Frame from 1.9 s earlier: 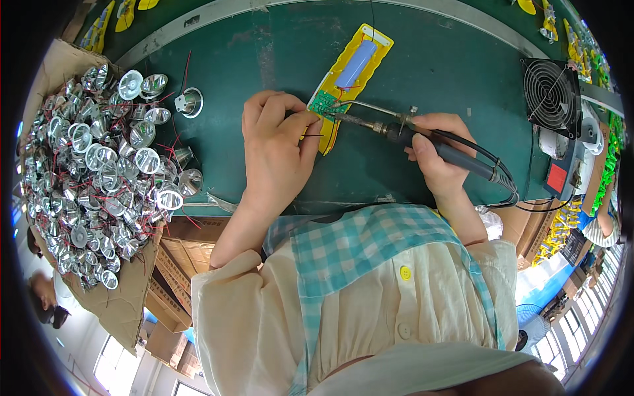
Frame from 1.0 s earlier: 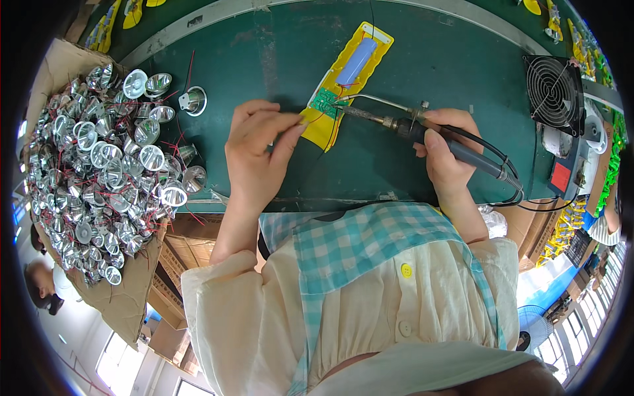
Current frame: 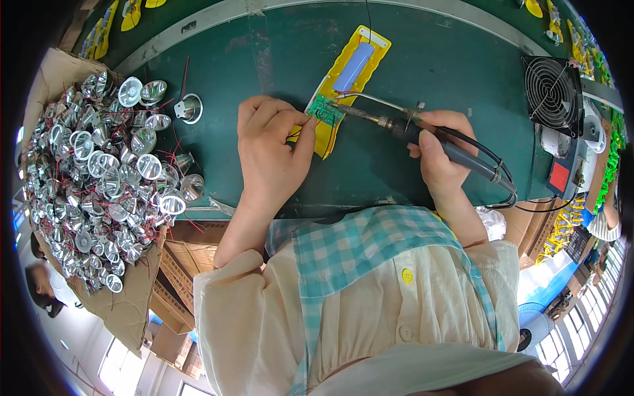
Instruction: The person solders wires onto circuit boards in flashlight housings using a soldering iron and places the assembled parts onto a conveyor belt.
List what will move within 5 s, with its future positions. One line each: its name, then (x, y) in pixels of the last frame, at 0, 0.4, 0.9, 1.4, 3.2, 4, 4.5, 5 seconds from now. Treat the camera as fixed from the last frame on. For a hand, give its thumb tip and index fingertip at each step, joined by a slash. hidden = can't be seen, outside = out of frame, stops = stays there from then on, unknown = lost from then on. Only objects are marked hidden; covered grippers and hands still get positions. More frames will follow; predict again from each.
soldering iron: (424, 138) (436, 135) (490, 134) (488, 124) (418, 117) (429, 123) (424, 126) (426, 128)
yellow flashlight housing: (346, 87) (346, 87) outside outside stops
yellow flashlight housing: hidden hidden outside outside (351, 67) stops
silver reflector with wires: (188, 108) (188, 108) (188, 108) (188, 108) (290, 111) hidden hidden hidden
right hand: (417, 138)/(424, 118) (440, 136)/(448, 116) (499, 134)/(502, 116) (500, 127)/(502, 112) (415, 118)/(422, 98) (427, 120)/(434, 103) (423, 127)/(431, 107) (423, 128)/(430, 108)

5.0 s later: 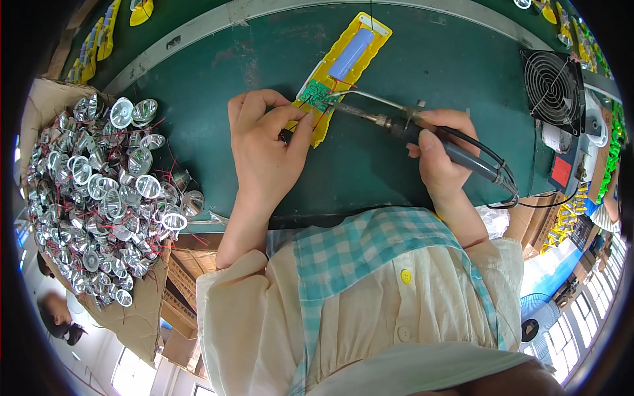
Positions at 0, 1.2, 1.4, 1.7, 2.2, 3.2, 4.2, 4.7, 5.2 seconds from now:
soldering iron: (422, 137) (484, 134) (478, 128) (482, 121) (494, 103) (488, 95) (388, 128) (381, 125) (388, 127)
yellow flashlight housing: (342, 76) outside outside stops
yellow flashlight housing: (142, 10) (142, 10) (142, 10) outside (272, 33) (316, 83) stops
left hand: (305, 118)/(302, 115) outside outside outside (262, 78)/(245, 53) (82, 129)/(79, 126) (270, 128)/(269, 124) stops
right hand: (419, 137)/(426, 116) (489, 136)/(492, 119) (491, 132)/(493, 113) (497, 124)/(497, 106) (508, 110)/(506, 93) (505, 98)/(500, 80) (390, 128)/(394, 105) (381, 125)/(387, 103) unknown

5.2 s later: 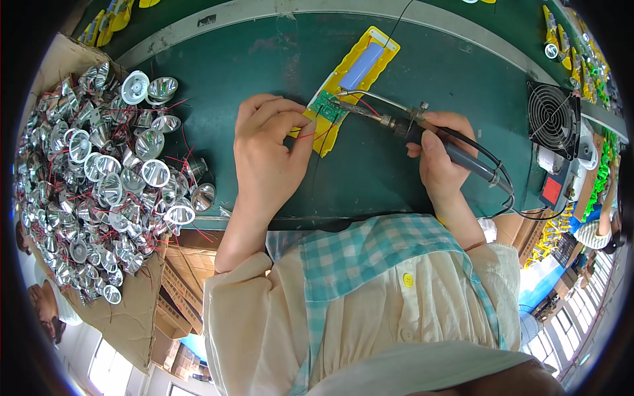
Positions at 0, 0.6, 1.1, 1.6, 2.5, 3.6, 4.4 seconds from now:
soldering iron: (421, 140) (428, 143) (420, 145) (430, 145) (513, 157) (509, 155) (447, 162)
yellow flashlight housing: (351, 87) (351, 87) (351, 87) (351, 87) outside outside hidden
silver reflector with wires: hidden (279, 156) hidden hidden hidden outside hidden

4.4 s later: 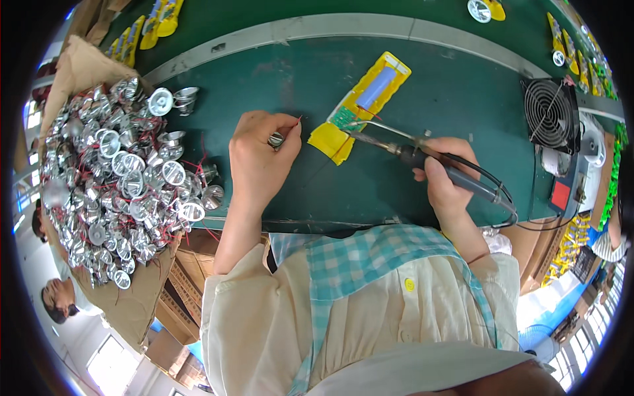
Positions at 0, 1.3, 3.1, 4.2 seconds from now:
soldering iron: (427, 163) (424, 153) (431, 160) (463, 164)
silver reflector with wires: (276, 140) hidden (277, 126) hidden
left hand: (295, 128)/(293, 122) (328, 129)/(326, 126) (330, 136)/(330, 132) (341, 157)/(316, 118)
right hand: (429, 162)/(436, 143) (423, 155)/(431, 137) (431, 163)/(439, 144) (474, 165)/(481, 147)

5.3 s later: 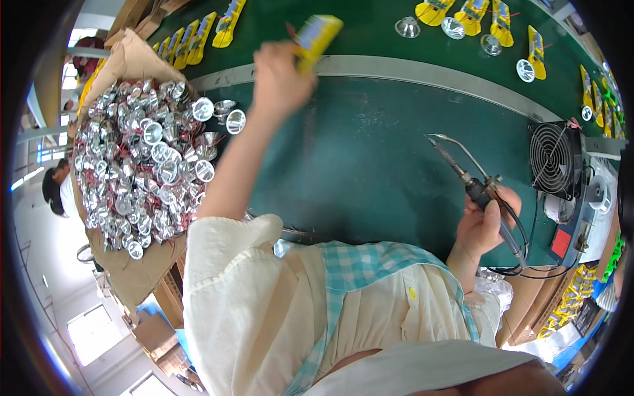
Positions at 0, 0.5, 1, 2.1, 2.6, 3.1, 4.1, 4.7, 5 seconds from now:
soldering iron: (484, 200) (477, 199) (464, 196) (417, 196) (422, 195) (425, 196) (413, 189) (425, 192) (446, 196)
yellow flashlight housing: (311, 47) (374, 148) (374, 148) (374, 148) (374, 148) (374, 148) (374, 148) (374, 148) (361, 96)
silver reflector with wires: (234, 122) (235, 123) (299, 132) hidden (324, 159) (340, 22) stops
left hand: (304, 74)/(297, 55) (263, 132)/(247, 124) (284, 127)/(268, 122) unknown
right hand: (493, 204)/(500, 188) (491, 204)/(497, 186) (476, 199)/(484, 181) (418, 196)/(425, 182) (423, 197)/(431, 181) (427, 197)/(435, 181) (412, 192)/(421, 176) (427, 194)/(435, 179) (450, 197)/(459, 182)

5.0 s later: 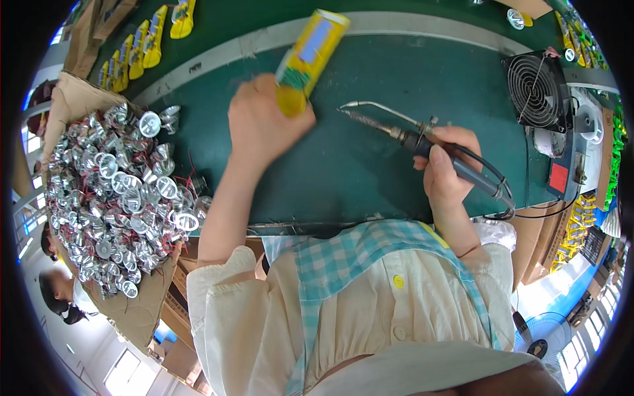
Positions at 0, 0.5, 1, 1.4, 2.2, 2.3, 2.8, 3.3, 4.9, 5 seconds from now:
soldering iron: (429, 150) (450, 147) (454, 145) (448, 142) (420, 150) (411, 152) (384, 157) (392, 155) (386, 154) (385, 153)
yellow flashlight housing: (308, 61) outside outside outside hidden hidden hidden hidden hidden hidden
yellow flashlight housing: (183, 16) (184, 8) (301, 108) (311, 122) stops
silver reflector with wires: (170, 119) (170, 119) (170, 119) (169, 122) (243, 131) (252, 137) hidden hidden hidden hidden
left hand: (303, 104)/(276, 87) outside (303, 134)/(281, 102) (180, 115)/(167, 120) (248, 94)/(247, 95) (257, 110)/(255, 107) (294, 155)/(292, 151) (295, 155)/(292, 151) (293, 149)/(291, 147) (292, 149)/(290, 146)
right hand: (434, 151)/(441, 132) (459, 148)/(464, 131) (468, 147)/(470, 126) (465, 143)/(468, 124) (430, 147)/(434, 129) (419, 149)/(423, 131) (385, 158)/(390, 138) stops

